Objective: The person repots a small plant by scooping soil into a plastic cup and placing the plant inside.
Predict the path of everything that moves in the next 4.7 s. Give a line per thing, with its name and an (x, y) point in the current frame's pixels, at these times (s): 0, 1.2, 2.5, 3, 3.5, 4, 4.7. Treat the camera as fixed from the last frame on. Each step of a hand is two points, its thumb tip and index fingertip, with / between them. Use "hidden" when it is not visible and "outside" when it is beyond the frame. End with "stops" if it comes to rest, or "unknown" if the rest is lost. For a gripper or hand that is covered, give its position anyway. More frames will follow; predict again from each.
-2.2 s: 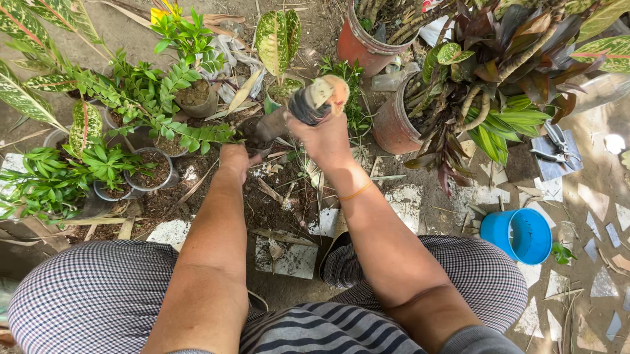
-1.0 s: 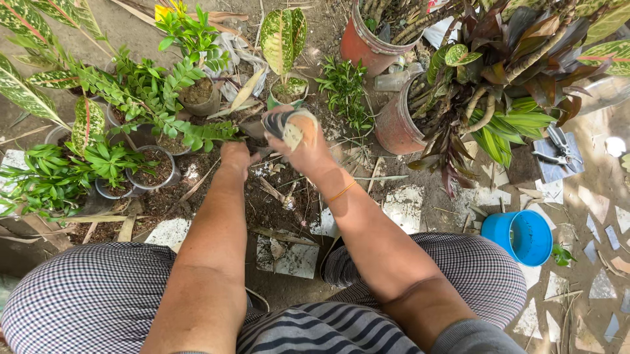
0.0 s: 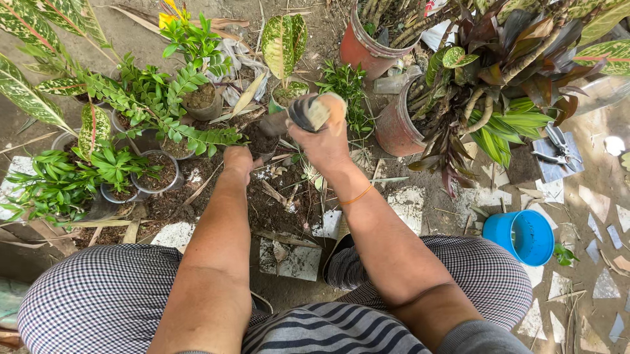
large knife with a black-wrapped wooden handle: (293, 117) (297, 125) (287, 110) (330, 112) (307, 141) (305, 131) (305, 131)
clear plastic cup of dark soil: (258, 140) (264, 143) (259, 152) (247, 144) (251, 141) (237, 143) (237, 140)
left hand: (244, 148)/(245, 147) (251, 150)/(252, 149) (246, 152)/(248, 157) (229, 151)/(233, 146) (237, 146)/(241, 145) (232, 135)/(238, 138) (234, 134)/(230, 126)
right hand: (290, 126)/(297, 114) (291, 135)/(295, 119) (281, 117)/(282, 105) (342, 111)/(340, 112) (290, 131)/(290, 126) (243, 151)/(236, 122) (252, 153)/(238, 136)

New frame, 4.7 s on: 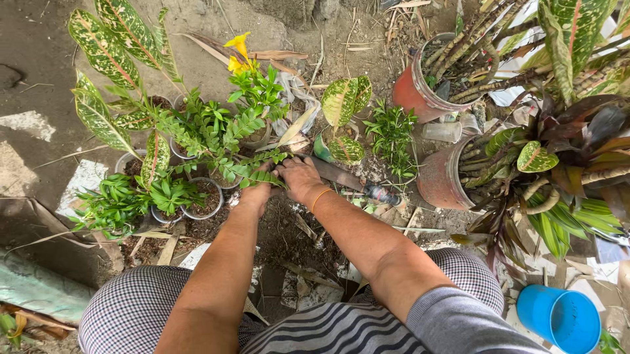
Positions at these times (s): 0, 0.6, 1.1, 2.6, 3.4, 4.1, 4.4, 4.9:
clear plastic cup of dark soil: (278, 177) (285, 174) (290, 172) (287, 169) (291, 168) (302, 174) (300, 179) (303, 182)
left hand: (276, 172)/(272, 161) (280, 173)/(281, 163) (273, 168)/(274, 161) (279, 169)/(282, 166) (276, 167)/(273, 162) (292, 177)/(286, 176) (294, 181)/(284, 178) (293, 204)/(283, 180)
right hand: (291, 193)/(279, 174) (284, 194)/(287, 180) (288, 129)/(286, 131) (286, 183)/(284, 172) (270, 123)/(269, 122) (298, 188)/(292, 172) (301, 189)/(296, 180) (304, 198)/(301, 194)

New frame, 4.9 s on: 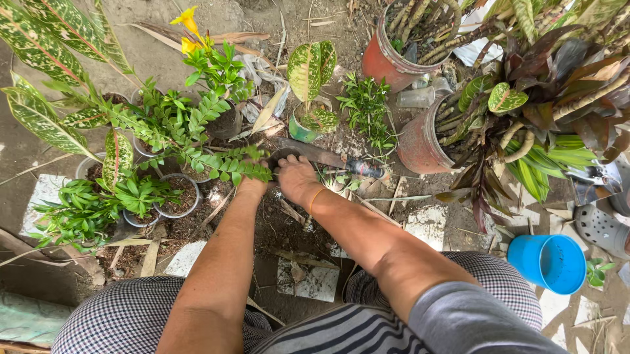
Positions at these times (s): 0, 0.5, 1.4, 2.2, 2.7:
left hand: (275, 188)/(262, 165) (276, 187)/(265, 158) (275, 168)/(263, 155) (268, 158)/(257, 158) (266, 157)/(261, 157)
right hand: (285, 178)/(280, 175) (288, 192)/(290, 179) (309, 118)/(304, 124) (276, 179)/(272, 147) (282, 165)/(277, 156)

